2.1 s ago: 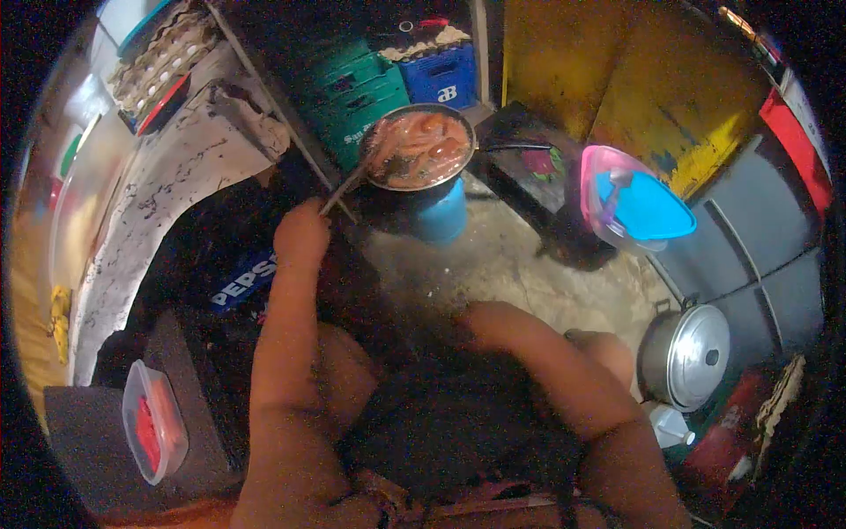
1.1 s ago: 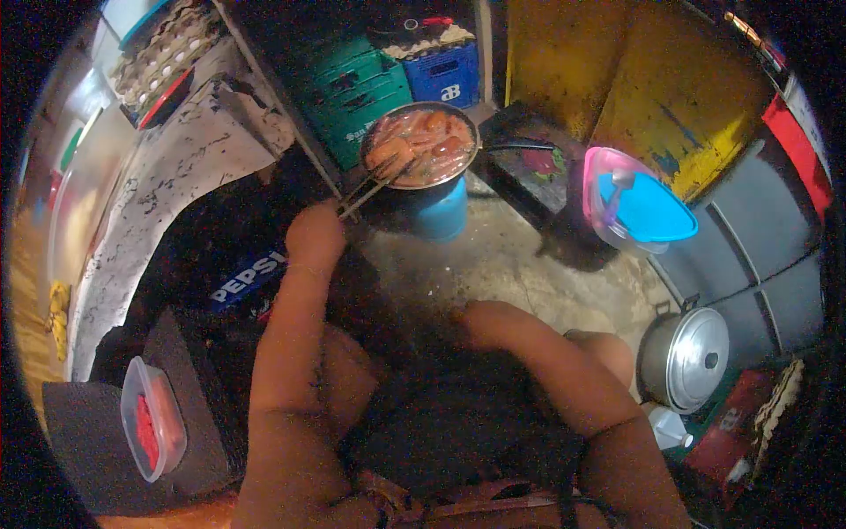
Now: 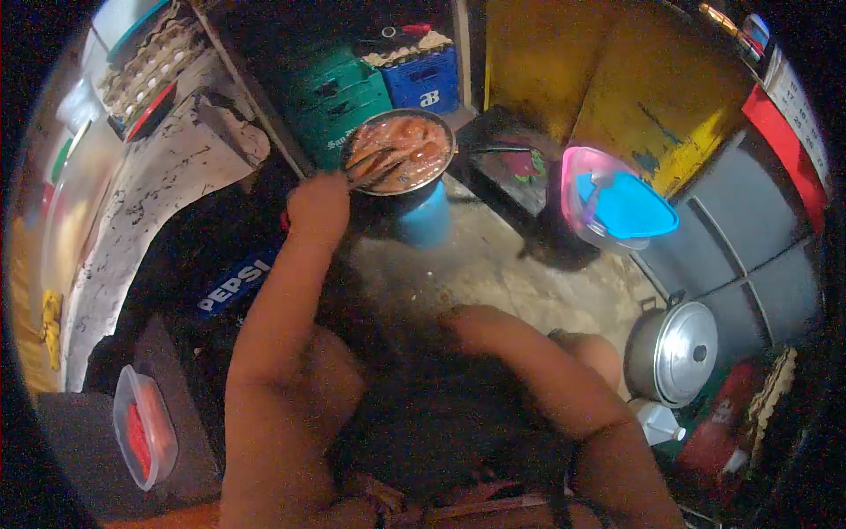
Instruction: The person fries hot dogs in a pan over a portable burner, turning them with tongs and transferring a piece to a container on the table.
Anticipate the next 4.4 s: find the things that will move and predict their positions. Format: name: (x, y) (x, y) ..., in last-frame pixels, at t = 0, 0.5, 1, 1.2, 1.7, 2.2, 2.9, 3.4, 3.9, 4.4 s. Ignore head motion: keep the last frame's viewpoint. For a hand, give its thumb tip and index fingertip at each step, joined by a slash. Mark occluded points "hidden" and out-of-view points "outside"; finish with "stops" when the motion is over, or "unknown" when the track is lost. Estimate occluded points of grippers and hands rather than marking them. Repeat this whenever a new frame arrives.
metal tongs with red handle: (357, 177) (368, 169) (341, 187) (318, 193) (324, 206) (331, 205) (338, 191) (326, 193) (334, 194) (333, 198)
flat orange-pink meat slice: (370, 161) (376, 161) (371, 166) (370, 165) (370, 165) (366, 164) (364, 159) (376, 144) (380, 153) (378, 159)
left hand: (334, 192)/(333, 191) (346, 177)/(345, 179) (322, 208)/(316, 193) (310, 231)/(295, 217) (309, 235)/(297, 224) (302, 226)/(301, 221) (316, 214)/(316, 215) (310, 214)/(308, 209) (325, 219)/(317, 213) (323, 227)/(312, 224)
right hand: (454, 348)/(445, 326) (450, 346)/(444, 323) (448, 347)/(443, 321) (451, 350)/(444, 325) (446, 349)/(439, 327) (434, 352)/(429, 327) (449, 352)/(445, 329) stops

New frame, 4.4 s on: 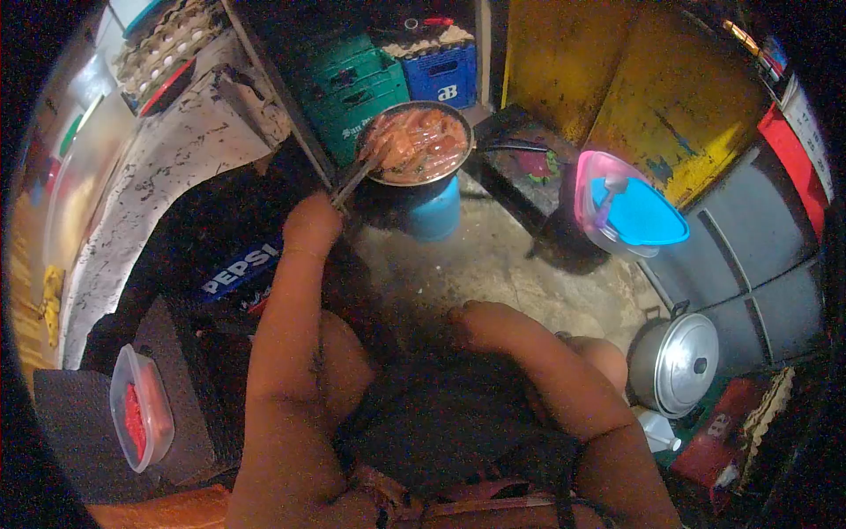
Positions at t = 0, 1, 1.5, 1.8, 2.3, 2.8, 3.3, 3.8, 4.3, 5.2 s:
metal tongs with red handle: (349, 185) (359, 184) (348, 180) (355, 184) (360, 182) (360, 183) (360, 183) (359, 183) (352, 177) (417, 180)
left hand: (337, 214)/(325, 210) (335, 206)/(336, 207) (333, 207)/(327, 203) (331, 204)/(331, 202) (336, 200)/(335, 201) (337, 203)/(337, 203) (337, 203)/(337, 203) (337, 204)/(337, 204) (333, 204)/(326, 201) (421, 216)/(417, 232)
right hand: (458, 344)/(454, 324) (450, 348)/(445, 326) (455, 347)/(452, 326) (453, 346)/(448, 327) (455, 344)/(452, 330) (457, 344)/(448, 325) (458, 344)/(449, 326) (455, 346)/(447, 328) (453, 345)/(446, 327) (443, 286)/(438, 260)

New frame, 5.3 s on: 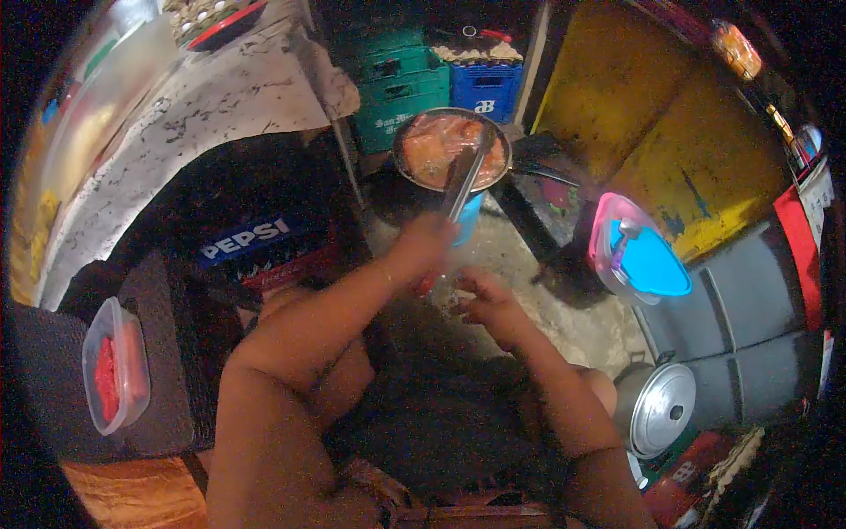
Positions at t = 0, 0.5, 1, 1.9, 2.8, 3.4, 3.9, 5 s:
metal tongs with red handle: (461, 189) (472, 189) (476, 190) (454, 185) (427, 181) (428, 180) (418, 180) (384, 160)
left hand: (457, 225)/(450, 236) (465, 225)/(457, 242) (469, 225)/(458, 240) (454, 222)/(440, 229) (434, 207)/(416, 223) (434, 204)/(419, 223) (416, 191)/(420, 213) (381, 184)/(375, 189)
right hand: (461, 306)/(459, 274) (457, 349)/(451, 320) (470, 356)/(455, 332) (463, 355)/(453, 330) (462, 357)/(454, 333) (462, 358)/(454, 332) (460, 360)/(451, 332) (458, 360)/(457, 338)

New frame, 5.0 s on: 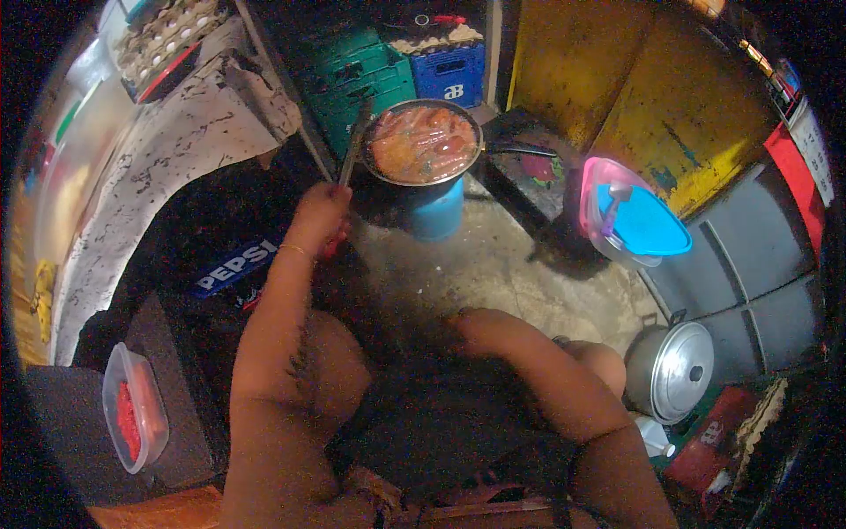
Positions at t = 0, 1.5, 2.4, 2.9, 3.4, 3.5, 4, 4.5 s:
metal tongs with red handle: (349, 165) (348, 171) (362, 184) (354, 178) (345, 179) (343, 181) (362, 188) (363, 185)
left hand: (350, 190)/(346, 196) (331, 202)/(325, 196) (331, 204)/(330, 201) (326, 200)/(328, 195) (319, 203)/(322, 193) (321, 204)/(322, 194) (335, 211)/(330, 207) (333, 204)/(331, 202)

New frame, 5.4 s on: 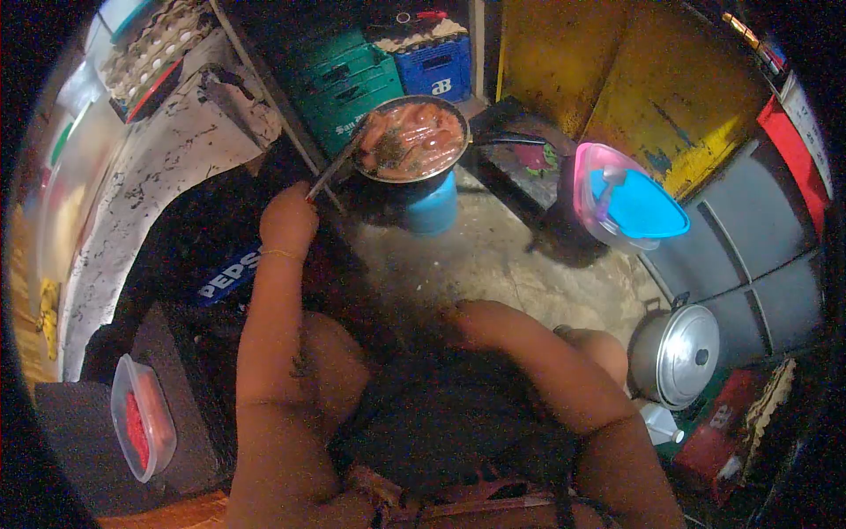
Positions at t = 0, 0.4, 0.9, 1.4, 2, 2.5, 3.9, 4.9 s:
metal tongs with red handle: (329, 173) (344, 180) (344, 186) (364, 162) (417, 188) (403, 186) (381, 178) (386, 182)
left hand: (306, 202)/(305, 195) (319, 207)/(319, 201) (320, 209)/(320, 207) (362, 200)/(358, 207) (422, 222)/(409, 225) (397, 224)/(388, 220) (360, 205)/(359, 199) (362, 210)/(364, 204)

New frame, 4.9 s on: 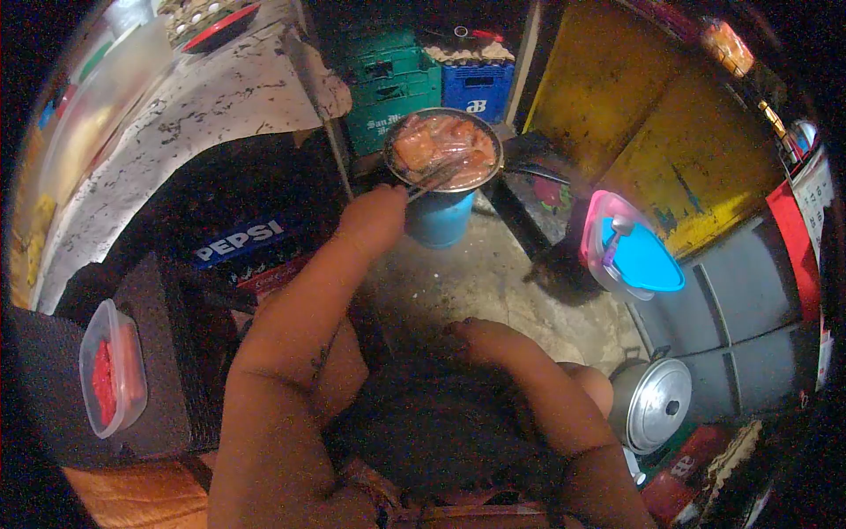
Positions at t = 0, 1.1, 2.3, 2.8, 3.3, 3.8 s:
metal tongs with red handle: (422, 186) (426, 193) (440, 186) (441, 185) (424, 164) (446, 149)
left hand: (392, 208)/(394, 203) (400, 218)/(396, 214) (426, 207)/(426, 195) (421, 209)/(420, 203) (397, 191)/(399, 182) (430, 173)/(422, 163)

